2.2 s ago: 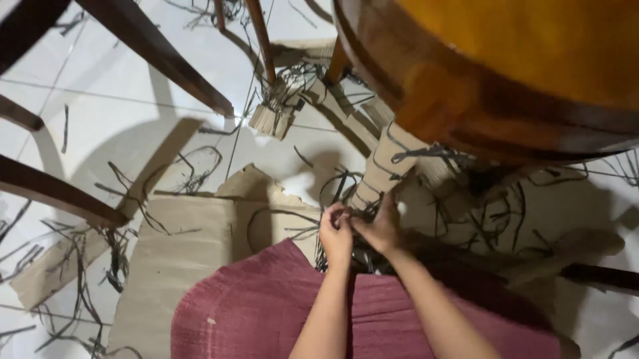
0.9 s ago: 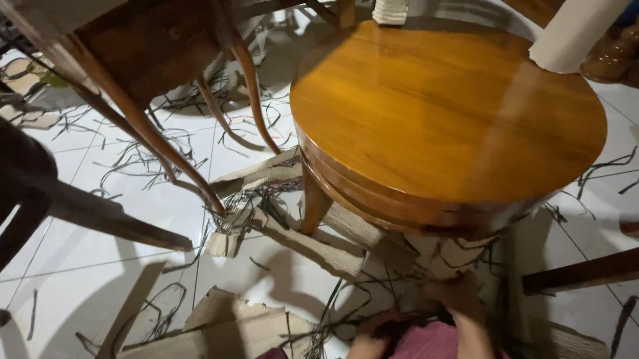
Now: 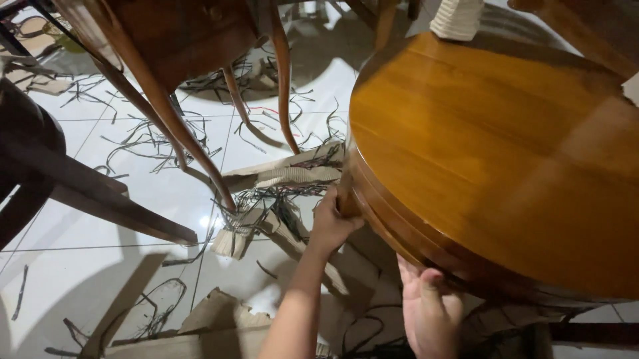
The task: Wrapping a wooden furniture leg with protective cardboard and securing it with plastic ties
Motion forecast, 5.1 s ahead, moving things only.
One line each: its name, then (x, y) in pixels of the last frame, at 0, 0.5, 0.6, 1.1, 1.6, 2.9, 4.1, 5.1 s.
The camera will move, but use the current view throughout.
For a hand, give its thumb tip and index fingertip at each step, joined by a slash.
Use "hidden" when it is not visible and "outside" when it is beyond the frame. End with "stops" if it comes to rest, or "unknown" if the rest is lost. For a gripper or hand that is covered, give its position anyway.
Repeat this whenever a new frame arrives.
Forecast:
round wooden table: (499, 175) (525, 169) (525, 169) (497, 157) (488, 159) (434, 161) stops
torn cardboard piece: hidden hidden hidden hidden hidden (357, 295) (357, 293) (389, 279)
corrugated cardboard strip: hidden hidden hidden (337, 253) (337, 253) (337, 253) (251, 262) (248, 285)
left hand: (361, 220)/(351, 188) (373, 253)/(355, 240) (378, 261)/(359, 250) (394, 274)/(370, 264) (395, 273)/(375, 266) (344, 267)/(334, 244) (291, 288)/(266, 271) (361, 214)/(373, 200)
right hand: (436, 273)/(424, 229) (484, 284)/(502, 255) (483, 297)/(510, 291) (534, 276)/(513, 260) (539, 281)/(528, 250) outside (375, 299)/(369, 314) (393, 290)/(409, 274)

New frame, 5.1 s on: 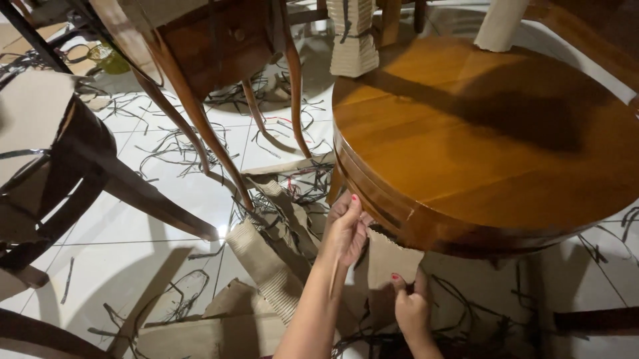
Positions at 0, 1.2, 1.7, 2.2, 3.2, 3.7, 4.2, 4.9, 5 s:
torn cardboard piece: (392, 267) (350, 273) (363, 283) (370, 281) (366, 289) (364, 293) (355, 279) (360, 276) (360, 274)
left hand: (360, 197)/(370, 185) (322, 309)/(296, 280) (360, 346)/(331, 312) (353, 334)/(346, 317) (342, 327)/(337, 302) (341, 318)/(337, 309) (318, 316)/(321, 308) (312, 319)/(314, 308) (316, 323)/(312, 312)
right hand: (396, 277)/(412, 263) (359, 284)/(376, 258) (367, 299)/(373, 310) (372, 297)/(373, 297) (375, 304)/(372, 300) (372, 309)/(388, 330) (364, 289)/(371, 292) (369, 292)/(387, 299) (388, 291)/(396, 282)

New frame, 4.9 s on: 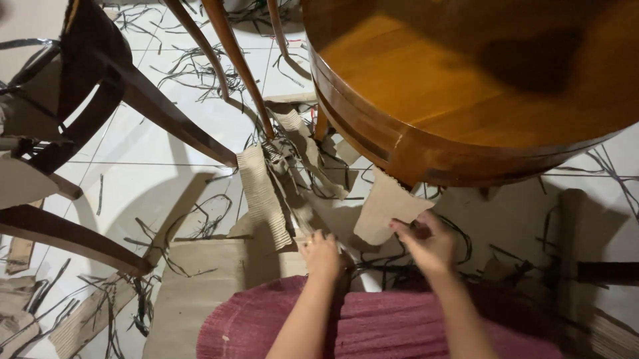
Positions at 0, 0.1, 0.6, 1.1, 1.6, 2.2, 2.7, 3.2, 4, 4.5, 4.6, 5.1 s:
torn cardboard piece: (387, 209) (388, 207) (388, 207) (388, 207) (388, 207) (388, 207) (388, 207) (389, 202) (380, 206) (391, 197) (392, 192) (394, 186)
black plastic tie: hidden hidden (370, 267) (389, 271) (384, 264) (388, 263) (425, 232) (412, 202) (363, 173) (398, 198) (402, 199) (411, 206)
left hand: (330, 249)/(332, 239) (334, 252)/(331, 242) (368, 312)/(358, 294) (389, 295)/(384, 281) (378, 252)/(383, 251) (381, 255)/(374, 290) (392, 222)/(368, 204) (376, 188)/(372, 176) (351, 174)/(359, 179) (386, 205)/(386, 202) (384, 204)/(396, 202) (398, 200)/(398, 204)
right hand: (394, 226)/(411, 235) (413, 227)/(421, 220) (381, 254)/(386, 264) (405, 261)/(408, 266) (399, 267)/(394, 267) (394, 258)/(402, 264) (434, 228)/(433, 224) (399, 199)/(411, 205) (387, 196)/(397, 188) (411, 197)/(418, 194) (411, 197)/(416, 195) (410, 222)/(417, 221)

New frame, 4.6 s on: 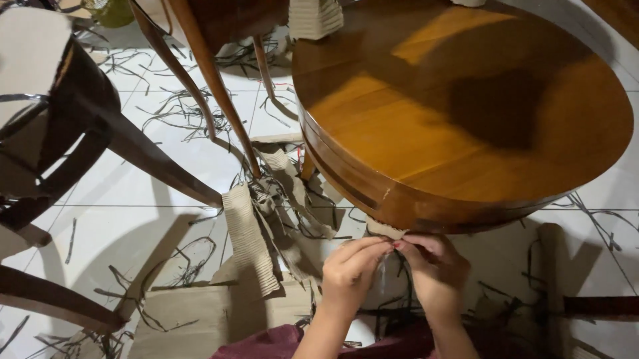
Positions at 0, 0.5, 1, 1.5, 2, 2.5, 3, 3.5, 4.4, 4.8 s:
black plastic tie: (392, 244) (402, 251) (397, 257) (361, 220) (363, 222) (358, 220) (399, 249) (397, 247) (401, 249) (389, 260)
left hand: (376, 251)/(387, 249) (389, 247)/(389, 251) (393, 253)/(397, 250) (348, 227)/(351, 223) (356, 214)/(359, 222) (348, 210)/(354, 215) (375, 249)/(375, 248) (390, 251)/(385, 246) (389, 247)/(388, 249) (393, 253)/(395, 255)
right hand: (401, 241)/(405, 239) (402, 267)/(408, 265) (394, 276)/(392, 281) (412, 233)/(398, 227) (408, 236)/(399, 232) (418, 235)/(413, 237) (404, 252)/(410, 250) (396, 271)/(398, 257) (396, 273)/(410, 265) (384, 272)/(393, 261)

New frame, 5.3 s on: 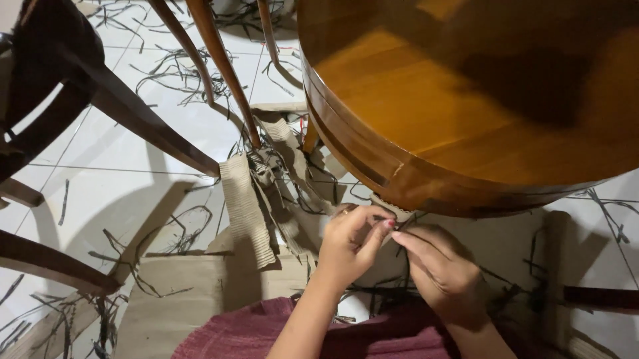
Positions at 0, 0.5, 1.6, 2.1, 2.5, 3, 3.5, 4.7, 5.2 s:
left hand: (388, 223)/(392, 221) (361, 217)/(370, 224) (391, 230)/(396, 235) (394, 231)/(397, 232) (391, 228)/(390, 233) (388, 224)/(390, 226) (386, 222)/(384, 218) (377, 248)/(382, 234) (390, 233)/(365, 207)
right hand: (409, 244)/(394, 232) (415, 231)/(406, 227) (413, 236)/(426, 261) (396, 239)/(404, 243) (399, 233)/(403, 220) (409, 231)/(407, 227) (404, 226)/(401, 226) (400, 229)/(396, 232) (400, 232)/(393, 230)

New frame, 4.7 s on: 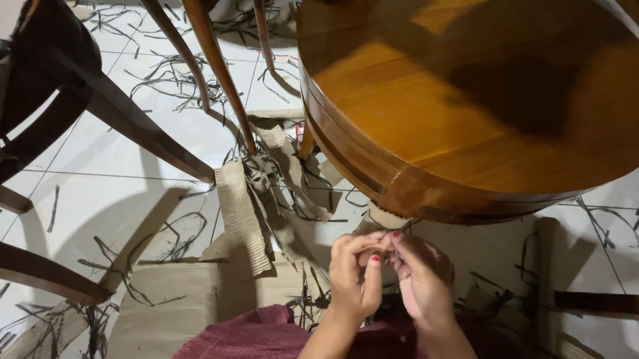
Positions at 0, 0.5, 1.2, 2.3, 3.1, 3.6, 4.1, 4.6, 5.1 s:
torn cardboard piece: (387, 219) (387, 219) (387, 219) (387, 219) (387, 219) (387, 219) (379, 239) (376, 236) (370, 238)
black plastic tie: (391, 237) (391, 233) (393, 236) (392, 231) (378, 229) (383, 227) (392, 228) (387, 226) (384, 229)
left hand: (373, 256)/(378, 242) (386, 241)/(361, 215) (391, 242)/(376, 223) (360, 335)/(359, 326) (364, 351)/(361, 338) (349, 242)/(351, 234) (346, 236)/(353, 232) (357, 212)/(368, 215) (335, 214)/(345, 222)
right hand: (395, 237)/(391, 240) (395, 240)/(388, 238) (402, 242)/(400, 237) (424, 264)/(421, 266) (404, 267)/(408, 261) (403, 231)/(397, 227) (432, 240)/(427, 228) (393, 228)/(389, 220) (402, 237)/(403, 236)

